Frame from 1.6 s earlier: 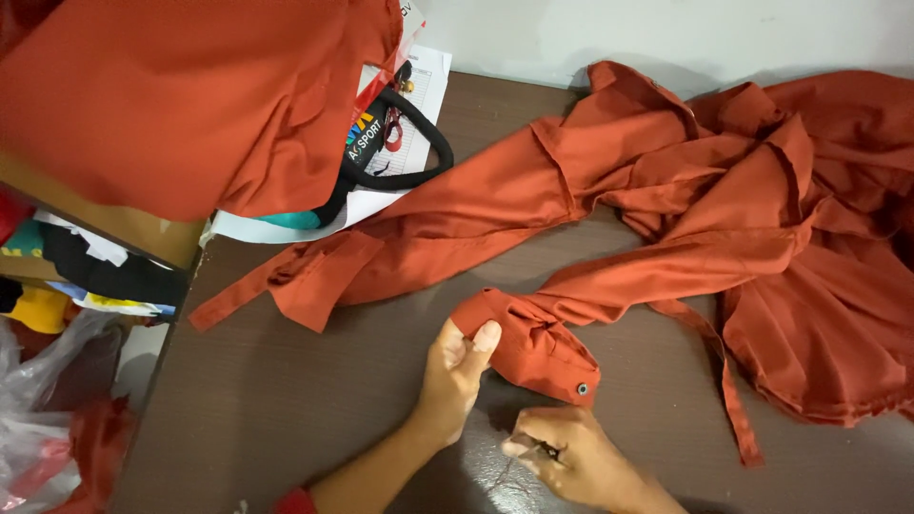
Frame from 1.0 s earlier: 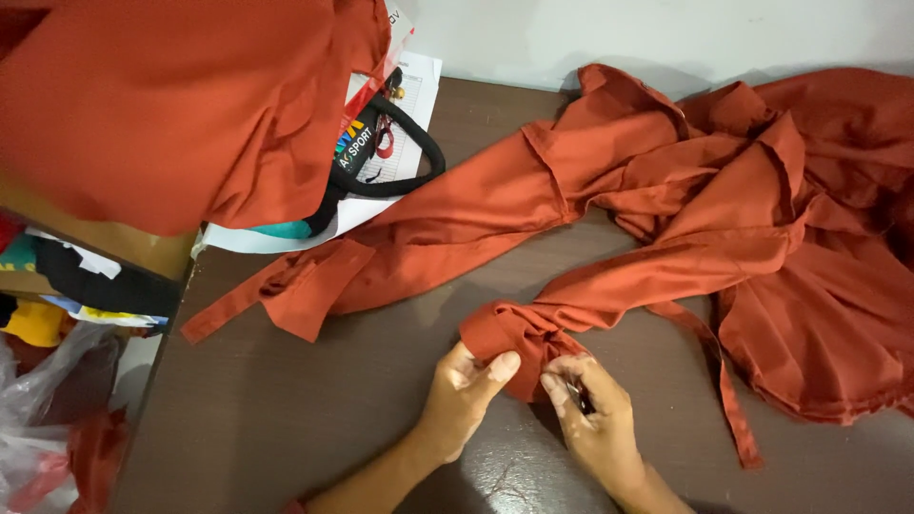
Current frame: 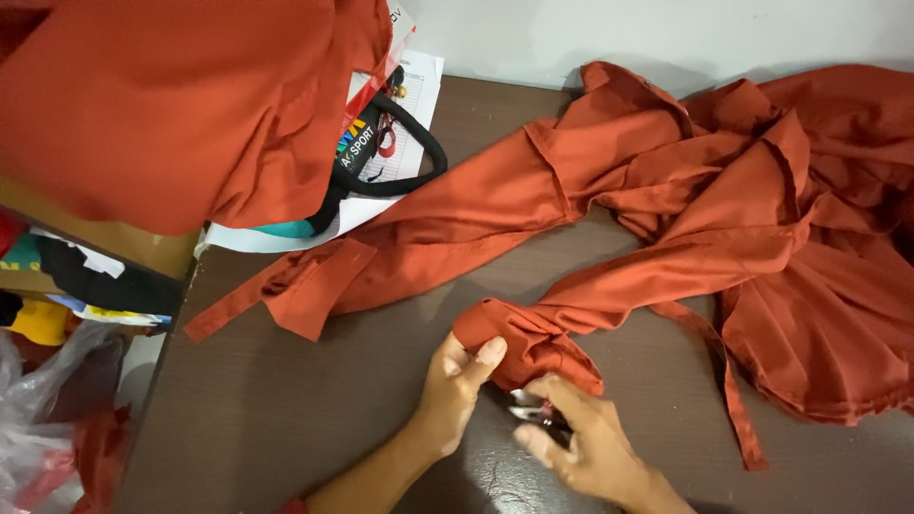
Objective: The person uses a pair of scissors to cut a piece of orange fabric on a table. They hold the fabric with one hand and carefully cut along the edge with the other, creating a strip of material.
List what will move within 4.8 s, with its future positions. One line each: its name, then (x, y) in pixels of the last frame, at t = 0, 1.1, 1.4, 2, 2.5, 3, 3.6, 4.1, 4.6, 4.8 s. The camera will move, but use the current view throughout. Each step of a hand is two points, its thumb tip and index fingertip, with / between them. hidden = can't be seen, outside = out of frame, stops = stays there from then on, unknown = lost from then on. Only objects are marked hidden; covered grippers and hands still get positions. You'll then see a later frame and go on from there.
small thread-snip scissors: (541, 415) (557, 384) (556, 401) (584, 413) (537, 504) (587, 403) (592, 403) (577, 430) (566, 377) (558, 373)
left hand: (500, 342)/(507, 331) (512, 351)/(518, 329) (511, 352)/(516, 329) (537, 395)/(533, 395) (530, 383)/(505, 393) (518, 364)/(517, 375) (535, 391)/(517, 395) (524, 374)/(531, 373) (510, 352)/(500, 374) (514, 358)/(505, 377)
right hand: (517, 429)/(522, 405) (545, 389)/(556, 378) (536, 404)/(547, 384) (554, 393)/(563, 372) (519, 490)/(540, 486) (556, 374)/(557, 358) (563, 381)/(560, 396) (555, 412)/(545, 414) (553, 382)/(563, 368) (546, 384)/(560, 367)

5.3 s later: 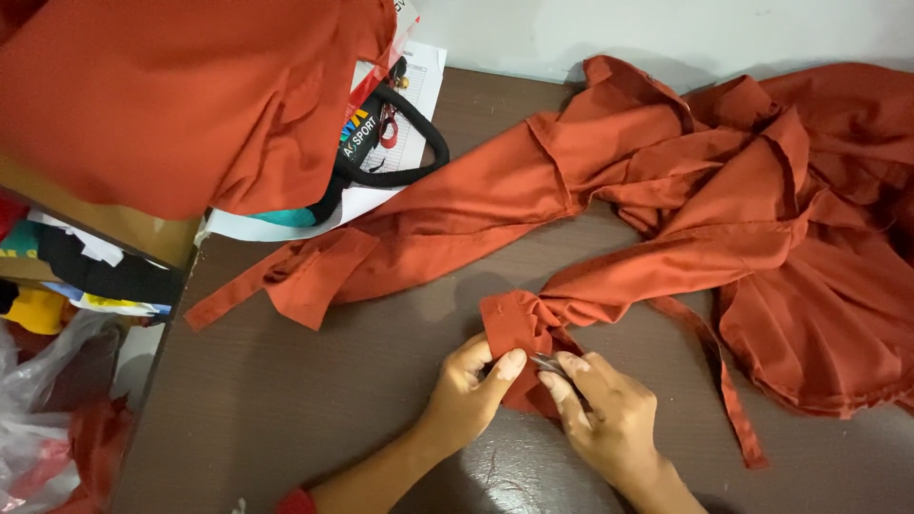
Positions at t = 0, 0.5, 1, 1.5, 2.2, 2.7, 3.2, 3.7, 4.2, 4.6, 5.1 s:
orange long-sleeved garment: (730, 208) (725, 207) (732, 209) (759, 225) (781, 235) (772, 227) (747, 223) (727, 223) (728, 220) stops
small thread-snip scissors: (554, 367) (566, 384) (605, 359) (645, 336) (625, 369) (579, 397) (583, 361) (575, 380) (584, 405) (597, 379) (557, 408)
left hand: (518, 355)/(527, 363) (525, 363)/(493, 390) (538, 370)/(545, 363) (532, 442)/(527, 452) (517, 356)/(512, 387) (512, 362)/(494, 385) (461, 308)/(487, 310) (506, 346)/(472, 381) (484, 327)/(464, 365) (536, 384)/(536, 377) (518, 364)/(513, 361)
right hand: (547, 376)/(557, 361) (546, 388)/(553, 383) (563, 351)/(569, 369) (606, 329)/(606, 349) (591, 354)/(578, 361) (558, 394)/(552, 398) (549, 370)/(554, 385) (525, 398)/(532, 407) (546, 422)/(552, 444) (553, 383)/(554, 405) (551, 437)/(536, 401)

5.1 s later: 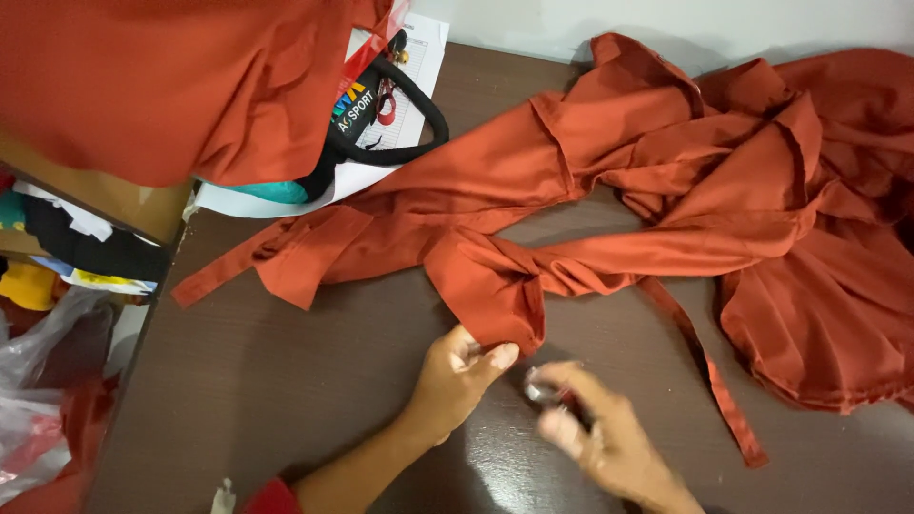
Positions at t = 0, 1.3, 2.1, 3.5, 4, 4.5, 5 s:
small thread-snip scissors: (551, 395) (560, 364) (547, 455) (580, 386) (568, 379) (578, 383) (592, 371)
left hand: (513, 350)/(508, 346) (520, 356)/(513, 353) (504, 338)/(509, 334) (504, 339)/(515, 316) (517, 353)/(519, 350) (516, 362)/(505, 377) (509, 351)/(510, 373)
right hand: (544, 425)/(530, 388) (556, 375)/(558, 355) (524, 481)/(504, 461) (549, 403)/(549, 377) (547, 393)/(553, 364) (547, 382)/(546, 358) (563, 361)/(552, 346)

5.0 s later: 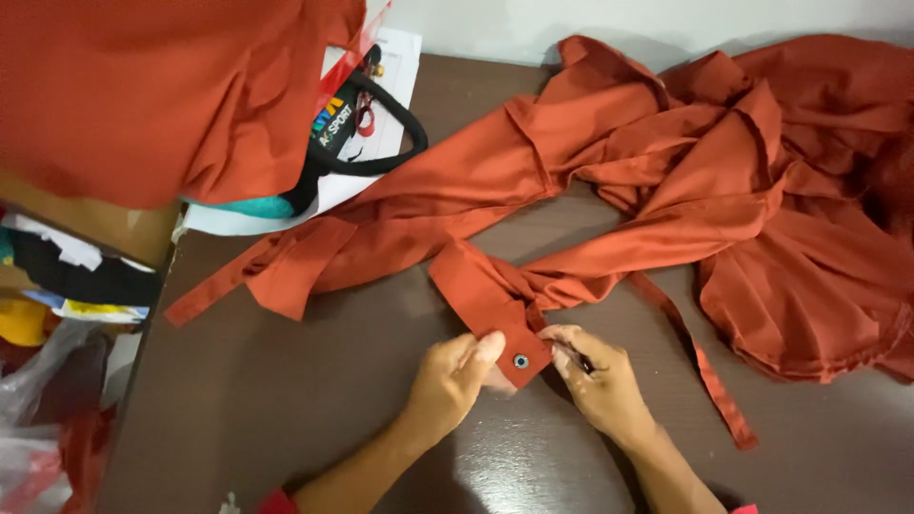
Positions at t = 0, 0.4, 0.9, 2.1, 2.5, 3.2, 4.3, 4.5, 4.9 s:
small thread-snip scissors: (578, 358) (580, 356) (585, 369) (553, 360) (586, 351) (586, 321) (580, 317) (577, 403) (546, 372)
left hand: (496, 344)/(499, 365) (534, 381)/(543, 350) (516, 358)/(502, 368) (511, 354)/(524, 342) (496, 336)/(508, 325) (475, 315)/(485, 310) (437, 286)/(447, 279) (436, 285)/(440, 278) (490, 327)/(499, 309)
right hand: (550, 351)/(539, 337) (550, 351)/(541, 352) (547, 353)/(552, 338) (538, 371)/(546, 350) (541, 356)/(542, 354) (540, 323)/(546, 329) (539, 336)/(534, 343) (536, 430)/(549, 440) (530, 362)/(512, 356)

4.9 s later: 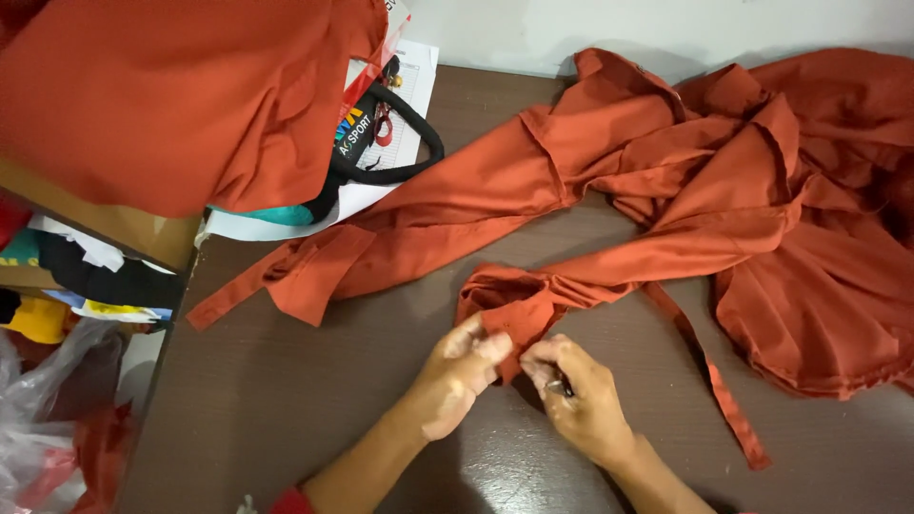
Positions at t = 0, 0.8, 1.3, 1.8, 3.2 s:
small thread-snip scissors: (561, 384) (548, 361) (543, 363) (545, 379) (545, 481)
left hand: (506, 337)/(514, 320) (486, 319)/(499, 316) (489, 322)/(508, 312) (489, 323)/(498, 320) (463, 309)/(475, 298)
right hand: (545, 373)/(528, 367) (535, 374)/(545, 352) (531, 376)/(539, 354) (533, 390)/(533, 381) (511, 500)/(535, 505)

